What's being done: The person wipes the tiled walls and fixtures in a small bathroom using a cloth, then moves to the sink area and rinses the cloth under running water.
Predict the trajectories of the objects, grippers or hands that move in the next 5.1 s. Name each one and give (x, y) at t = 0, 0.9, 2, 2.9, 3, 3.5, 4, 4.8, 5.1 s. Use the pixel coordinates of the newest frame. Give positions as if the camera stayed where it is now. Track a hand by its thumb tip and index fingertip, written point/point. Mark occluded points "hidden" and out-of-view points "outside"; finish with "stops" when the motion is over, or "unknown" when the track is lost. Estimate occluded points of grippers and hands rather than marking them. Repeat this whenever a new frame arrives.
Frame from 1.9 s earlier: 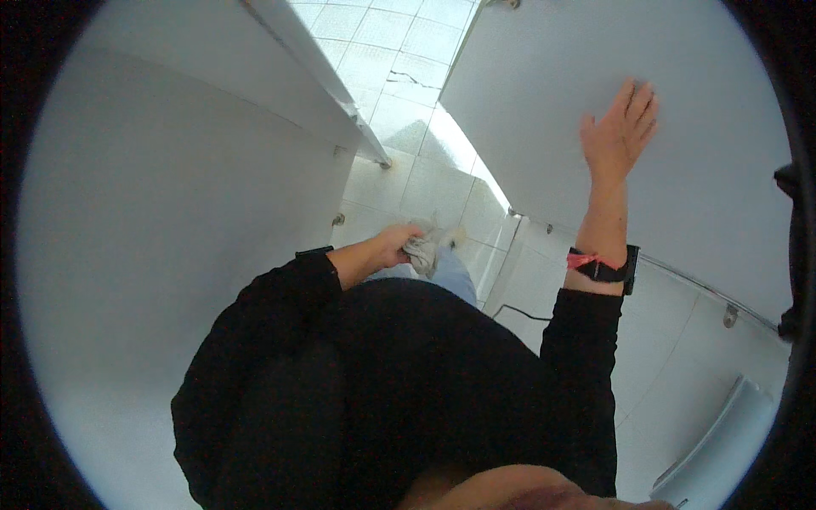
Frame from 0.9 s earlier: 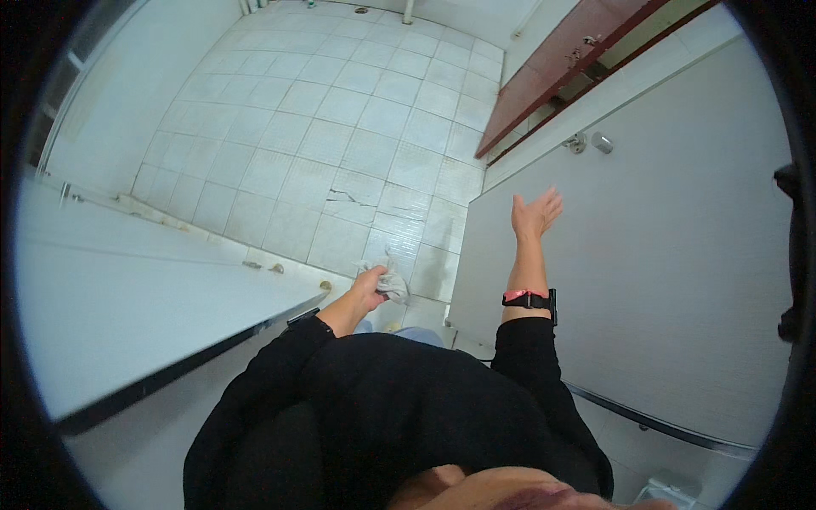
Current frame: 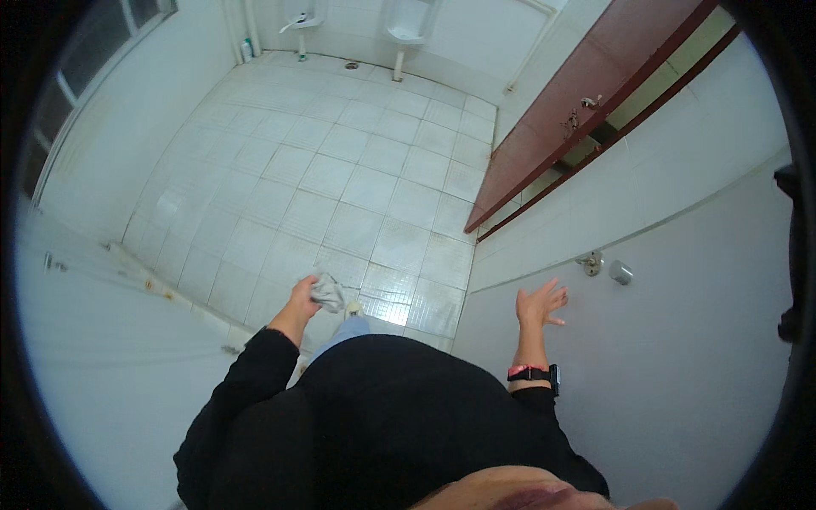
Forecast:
grey cleaning cloth: (328, 293) (331, 182) (451, 103) (424, 79) (420, 82) (485, 119) (538, 157) (637, 184) (648, 183)
dark red door: (574, 112) (573, 99) (495, 32) (527, 63) (523, 64) (530, 63) (619, 148) stops
left hand: (314, 277)/(322, 278) (323, 170)/(328, 172) (455, 93)/(458, 97) (418, 70)/(421, 75) (414, 77)/(417, 81) (498, 153)/(490, 151) (543, 155)/(536, 153) (643, 179)/(640, 181) (653, 175)/(650, 177)
right hand: (522, 295)/(556, 284) (563, 169)/(574, 181) (461, 74)/(465, 69) (585, 140)/(598, 145) (584, 151)/(596, 155) (558, 205)/(563, 211) (599, 225)/(600, 232) (624, 267)/(623, 272) (646, 264)/(645, 265)

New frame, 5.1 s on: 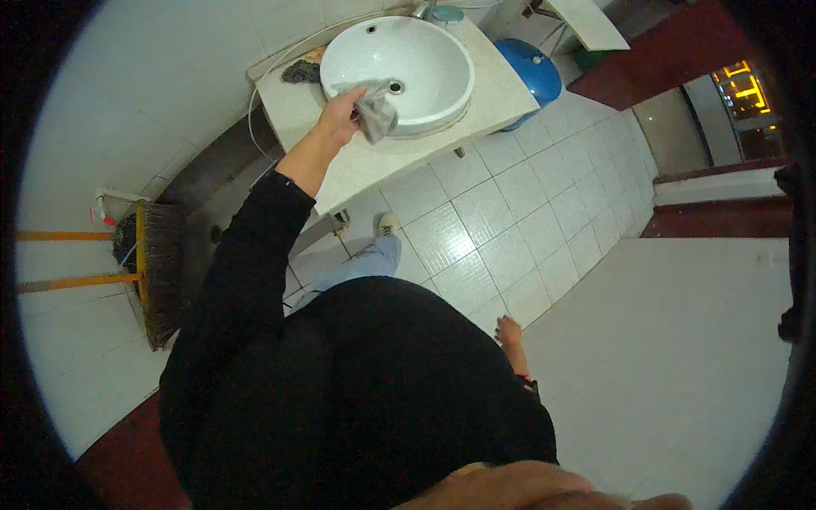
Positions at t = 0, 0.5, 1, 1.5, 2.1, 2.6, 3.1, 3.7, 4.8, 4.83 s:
grey cleaning cloth: (376, 115) (399, 90) (399, 90) (399, 90) (411, 95) (385, 89) (413, 66) (418, 68) (404, 54) (404, 54)
left hand: (362, 88)/(365, 91) (342, 102)/(320, 88) (335, 111)/(313, 98) (336, 114)/(314, 101) (342, 114)/(321, 100) (344, 114)/(323, 101) (344, 115)/(323, 103) (341, 117)/(319, 104) stops
right hand: (493, 322)/(494, 317) (490, 145)/(498, 132) (424, 6)/outside (428, 38)/(428, 41) (416, 90)/(420, 88) (407, 69)/(407, 62) (420, 56)/(418, 61) (425, 52)/(425, 53) (445, 51)/(433, 32) (444, 52)/(433, 34)

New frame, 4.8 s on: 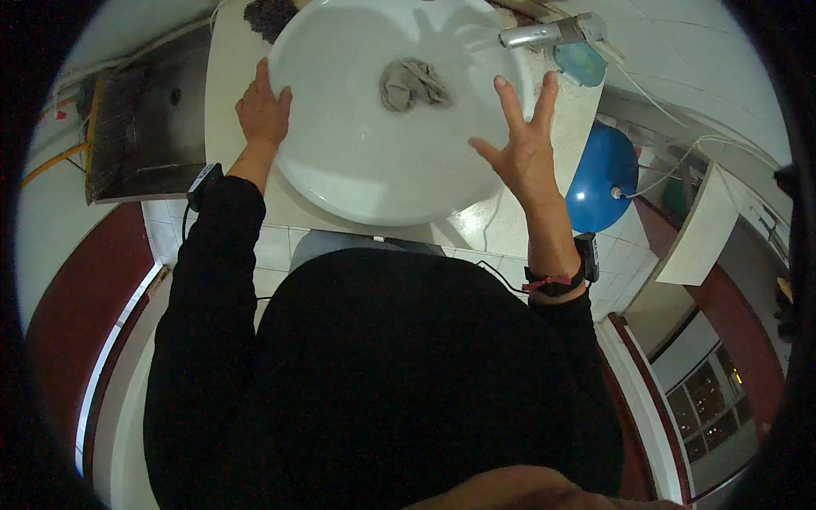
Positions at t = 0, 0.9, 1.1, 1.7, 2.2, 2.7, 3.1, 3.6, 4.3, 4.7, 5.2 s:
grey cleaning cloth: (413, 84) (434, 92) (436, 71) (438, 78) (440, 79) (447, 69) (384, 51) (428, 136) (441, 75) (431, 5) (438, 74)
left hand: (287, 91)/(264, 61) (436, 87)/(435, 72) (438, 51)/(429, 49) (426, 71)/(419, 50) (451, 74)/(444, 70) (439, 44)/(446, 46) (377, 51)/(375, 37) (405, 169)/(414, 159) (435, 67)/(446, 60) (431, 45)/(441, 42) (410, 77)/(398, 62)
right hand: (485, 128)/(500, 87) (509, 119)/(512, 92) (508, 122)/(509, 94) (508, 121)/(507, 94) (505, 119)/(504, 94) (504, 119)/(504, 94) (503, 119)/(503, 94) (505, 119)/(504, 94) (505, 120)/(504, 97) (507, 120)/(507, 98) (498, 119)/(496, 98)

